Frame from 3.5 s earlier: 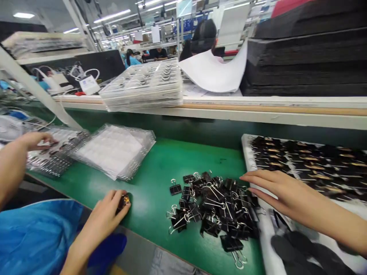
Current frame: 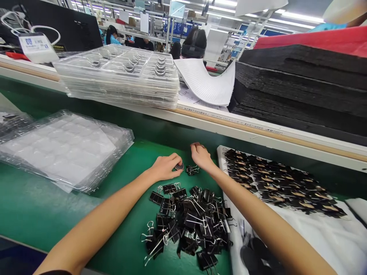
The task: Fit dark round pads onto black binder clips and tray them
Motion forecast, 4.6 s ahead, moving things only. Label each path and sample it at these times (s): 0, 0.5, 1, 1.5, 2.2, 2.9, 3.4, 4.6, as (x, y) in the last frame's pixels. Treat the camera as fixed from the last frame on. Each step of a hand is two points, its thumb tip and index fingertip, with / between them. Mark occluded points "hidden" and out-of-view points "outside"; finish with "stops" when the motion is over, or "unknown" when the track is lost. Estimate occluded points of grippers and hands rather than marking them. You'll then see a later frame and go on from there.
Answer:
dark round pad: (179, 166) (179, 167) (182, 169) (185, 168) (186, 169) (182, 171) (179, 170) (181, 168)
black binder clip: (192, 170) (192, 170) (192, 170) (192, 169) (192, 169) (189, 170) hidden (176, 169)
black binder clip: hidden hidden hidden hidden hidden hidden (207, 193) (193, 171)
left hand: (180, 170)/(179, 166) (185, 174)/(179, 162) (183, 175)/(183, 158) (185, 175)/(186, 162) (187, 177)/(188, 165) (184, 176)/(187, 164) (183, 176)/(186, 161) (180, 175)/(180, 166)
right hand: (193, 145)/(190, 148) (197, 150)/(195, 147) (198, 151)/(195, 148) (199, 152)/(195, 148) (199, 152)/(195, 148) (202, 144)/(199, 144) (210, 193)/(209, 198) (192, 149)/(191, 149)

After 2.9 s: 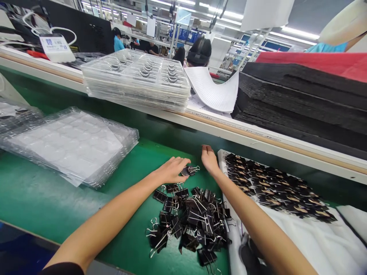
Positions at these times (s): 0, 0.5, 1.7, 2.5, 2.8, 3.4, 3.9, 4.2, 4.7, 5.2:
dark round pad: (185, 171) (182, 170) (184, 168) (189, 168) (191, 168) (191, 168) (189, 167) (191, 170) (190, 172) (190, 167)
black binder clip: (192, 170) hidden (179, 168) (185, 168) (187, 168) (187, 167) (184, 167) (186, 172) (185, 172) (185, 168)
black binder clip: hidden (209, 192) (195, 172) (195, 170) (194, 170) (194, 169) (194, 170) (196, 174) stops
left hand: (187, 176)/(190, 165) (186, 176)/(189, 161) (183, 174)/(183, 166) (188, 174)/(186, 167) (189, 174)/(188, 166) (189, 174)/(189, 166) (189, 158)/(185, 167) (189, 165)/(176, 176) (188, 163)/(176, 175) (191, 173)/(188, 169)
right hand: (205, 146)/(201, 146) (213, 192)/(211, 197) (195, 150)/(193, 150) (203, 161)/(201, 149) (203, 162)/(201, 151) (202, 154)/(201, 150) (196, 173)/(196, 170) (198, 174)/(195, 174) stops

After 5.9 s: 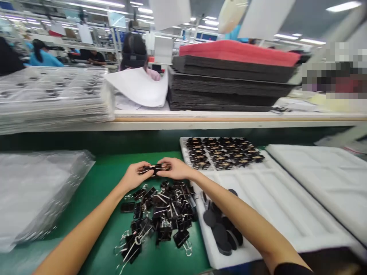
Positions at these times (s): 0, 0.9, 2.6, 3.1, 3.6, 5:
gold round watch case: (153, 169) (272, 160) hidden hidden hidden hidden
dark round pad: (153, 167) (272, 158) hidden hidden hidden hidden
black binder clip: (147, 169) (266, 161) hidden hidden hidden hidden
black binder clip: (158, 168) (278, 159) hidden hidden hidden hidden
gold round watch case: outside outside outside outside (131, 184) (152, 170)
left hand: (155, 171)/(152, 170) (145, 158)/(146, 159) (104, 195)/(108, 193) outside (132, 192)/(127, 173) (153, 172)/(151, 163)
right hand: (156, 175)/(156, 168) (273, 162)/(271, 158) unknown

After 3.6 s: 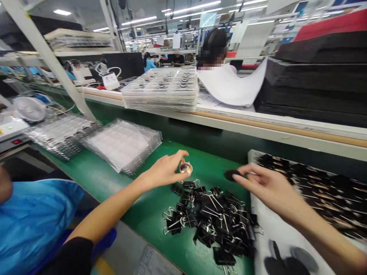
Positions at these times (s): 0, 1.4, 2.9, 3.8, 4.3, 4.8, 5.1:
gold round watch case: (186, 169) (204, 166) (203, 164) (200, 168) (204, 170) (206, 171) (207, 172)
left hand: (187, 176)/(187, 158) (206, 168)/(207, 160) (201, 170)/(208, 158) (203, 174)/(207, 158) (208, 177)/(210, 161) (211, 179)/(212, 162) (211, 180)/(213, 163)

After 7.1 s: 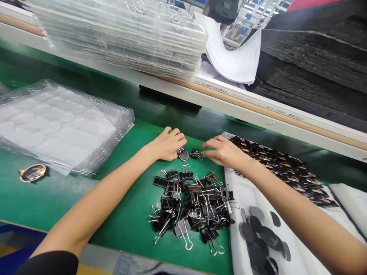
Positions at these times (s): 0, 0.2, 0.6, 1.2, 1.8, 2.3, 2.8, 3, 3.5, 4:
gold round watch case: (183, 155) (184, 156) (183, 156) (183, 155) (190, 154) (191, 154) (191, 154) (190, 150) (193, 148) (196, 150)
dark round pad: (183, 154) (184, 155) (183, 156) (183, 154) (190, 153) (191, 154) (192, 152) (191, 148) (194, 146) (196, 148)
black binder clip: (179, 150) (177, 151) (178, 153) (177, 153) (184, 153) (185, 153) (184, 151) (184, 149) (186, 146) (188, 148)
black binder clip: (195, 154) (195, 154) (192, 157) (193, 158) (193, 158) (194, 157) (196, 155) (195, 152) (199, 152) (201, 150)
left hand: (176, 149)/(180, 147) (175, 155)/(179, 148) (178, 160)/(177, 152) (179, 161)/(177, 152) (185, 162)/(182, 151) (187, 162)/(184, 152) (189, 156)/(187, 143) (187, 141)/(184, 144) (161, 117)/(174, 127) (160, 119)/(174, 125)
right hand: (206, 153)/(202, 156) (202, 138)/(196, 136) (184, 140)/(183, 129) (194, 136)/(194, 132) (198, 137)/(199, 133) (199, 137)/(199, 134) unknown

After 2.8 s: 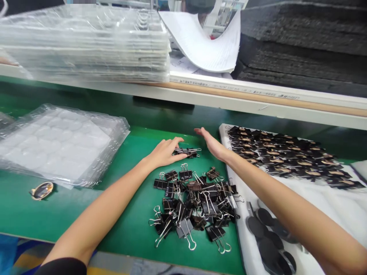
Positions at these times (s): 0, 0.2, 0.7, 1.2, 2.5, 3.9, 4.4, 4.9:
gold round watch case: (185, 153) (183, 150) (188, 147) (190, 148) outside outside hidden hidden
dark round pad: (185, 151) (183, 147) (188, 145) (190, 146) outside outside hidden hidden
black binder clip: (178, 151) (177, 150) (181, 146) (183, 147) outside outside hidden hidden
black binder clip: (192, 153) (191, 150) (195, 150) (197, 148) outside outside hidden hidden
gold round watch case: (43, 191) (43, 191) (43, 191) (43, 191) (43, 191) (43, 191) (43, 191) (101, 220)
left hand: (186, 155)/(183, 142) (181, 141)/(180, 144) (152, 120)/(168, 128) (152, 122)/(167, 127) (168, 133)/(167, 129) (156, 153)/(155, 150) (39, 205)/(10, 194) (94, 233)/(102, 201)

